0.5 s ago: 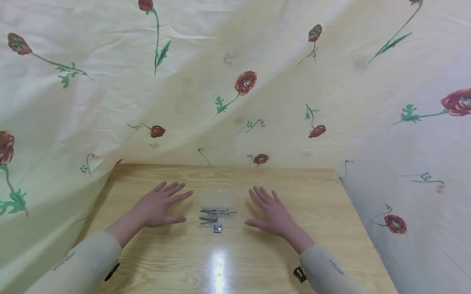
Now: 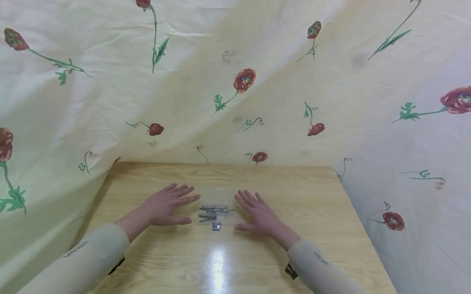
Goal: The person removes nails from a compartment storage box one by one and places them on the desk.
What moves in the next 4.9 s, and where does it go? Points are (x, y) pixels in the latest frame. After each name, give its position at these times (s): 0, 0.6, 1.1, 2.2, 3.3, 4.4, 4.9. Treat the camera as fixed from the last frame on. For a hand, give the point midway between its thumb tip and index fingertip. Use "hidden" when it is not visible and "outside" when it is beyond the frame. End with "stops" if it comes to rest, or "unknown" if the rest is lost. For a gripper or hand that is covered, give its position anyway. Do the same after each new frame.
left hand: (203, 209) (209, 213) (213, 212) (219, 209) (218, 210) (214, 211) (215, 211)

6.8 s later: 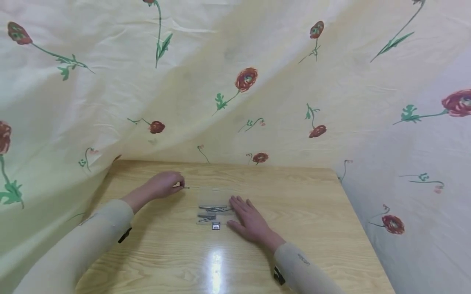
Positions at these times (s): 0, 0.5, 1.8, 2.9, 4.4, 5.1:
left hand: (190, 190) (186, 190) (187, 188) (223, 207) stops

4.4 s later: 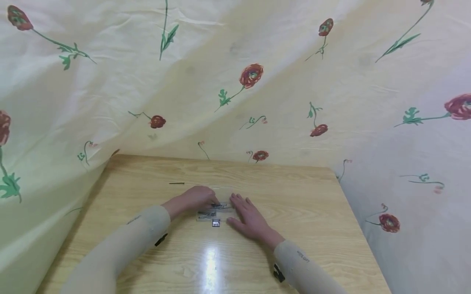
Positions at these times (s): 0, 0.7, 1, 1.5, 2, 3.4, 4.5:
dark metal nail: hidden hidden hidden (188, 188) (177, 186) stops
left hand: (223, 208) (222, 209) (222, 206) (195, 190) (184, 187) (191, 188) (219, 208)

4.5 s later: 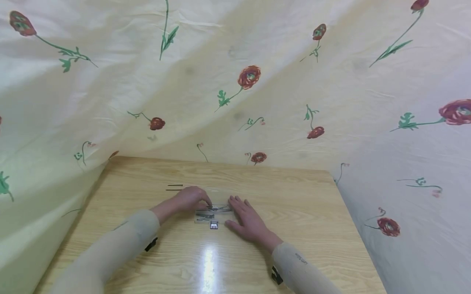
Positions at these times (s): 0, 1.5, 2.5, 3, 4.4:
left hand: (217, 208) (214, 210) (181, 187) stops

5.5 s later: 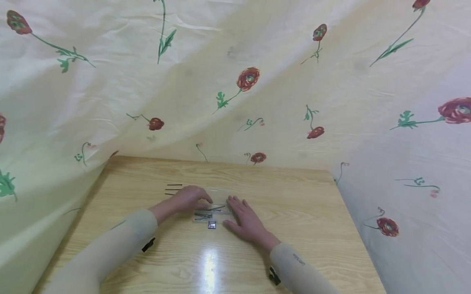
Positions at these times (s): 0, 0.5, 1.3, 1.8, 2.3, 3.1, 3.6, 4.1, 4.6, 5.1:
dark metal nail: hidden hidden hidden hidden hidden (193, 200) (168, 197) stops
left hand: (218, 206) (217, 207) (218, 209) (219, 207) (219, 206) (206, 200) (179, 199) (183, 203) (175, 202) (174, 201)

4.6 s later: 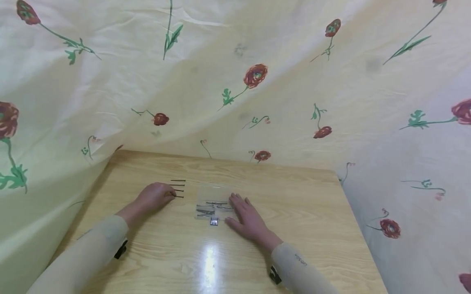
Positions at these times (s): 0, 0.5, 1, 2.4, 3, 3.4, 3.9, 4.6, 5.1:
left hand: (183, 197) (181, 196) (182, 194) (219, 201) (226, 207) (228, 208) (226, 208) (222, 207) (213, 208)

